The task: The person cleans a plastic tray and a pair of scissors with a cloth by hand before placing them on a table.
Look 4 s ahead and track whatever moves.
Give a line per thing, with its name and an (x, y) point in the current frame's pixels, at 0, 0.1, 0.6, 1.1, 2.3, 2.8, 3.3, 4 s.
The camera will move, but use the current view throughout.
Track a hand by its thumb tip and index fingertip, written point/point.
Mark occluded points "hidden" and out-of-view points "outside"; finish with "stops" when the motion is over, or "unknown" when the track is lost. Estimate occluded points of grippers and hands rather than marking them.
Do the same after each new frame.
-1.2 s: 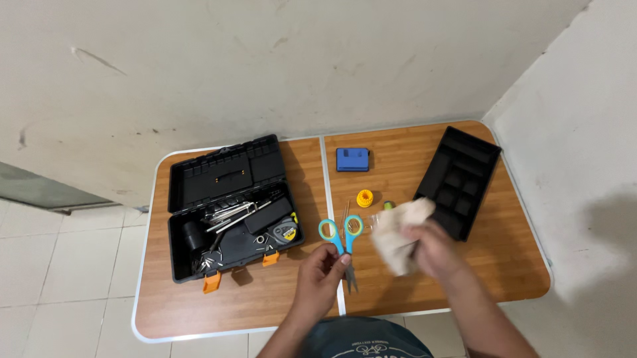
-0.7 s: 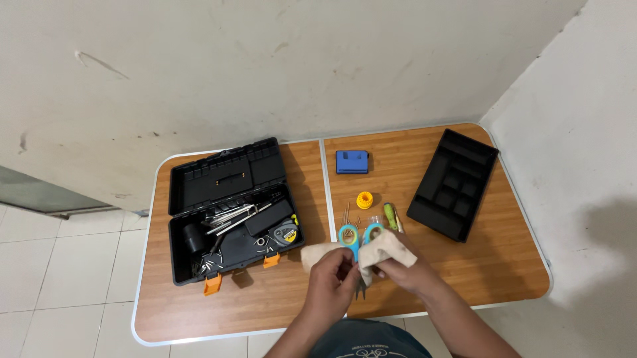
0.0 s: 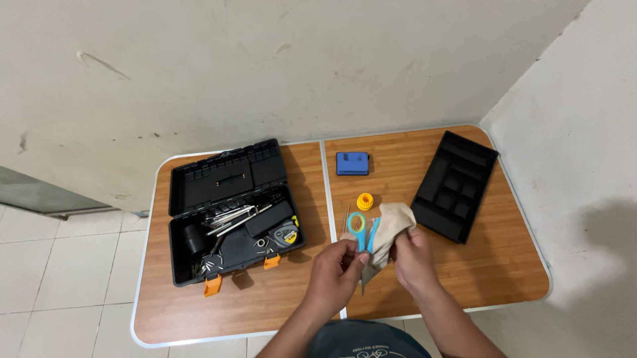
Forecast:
scissors with light blue handles: (363, 248) (362, 247) (362, 255) (359, 252) (350, 237) (346, 241) (352, 254) (359, 266)
beige cloth: (389, 229) (388, 229) (379, 260) (369, 251) (363, 239) (355, 245) (358, 243) (474, 280)
left hand: (367, 257)/(361, 253) (366, 256)/(359, 253) (357, 266)/(354, 262) (350, 268)/(351, 259) (355, 269)/(346, 261) (341, 268)/(342, 261) (332, 274)/(342, 270) (355, 275)/(354, 275)
right hand: (391, 228)/(383, 224) (391, 230)/(384, 227) (382, 248)/(375, 241) (377, 238)/(370, 224) (358, 249)/(350, 245) (356, 241)/(351, 244) (362, 263)/(357, 256) (465, 279)/(459, 277)

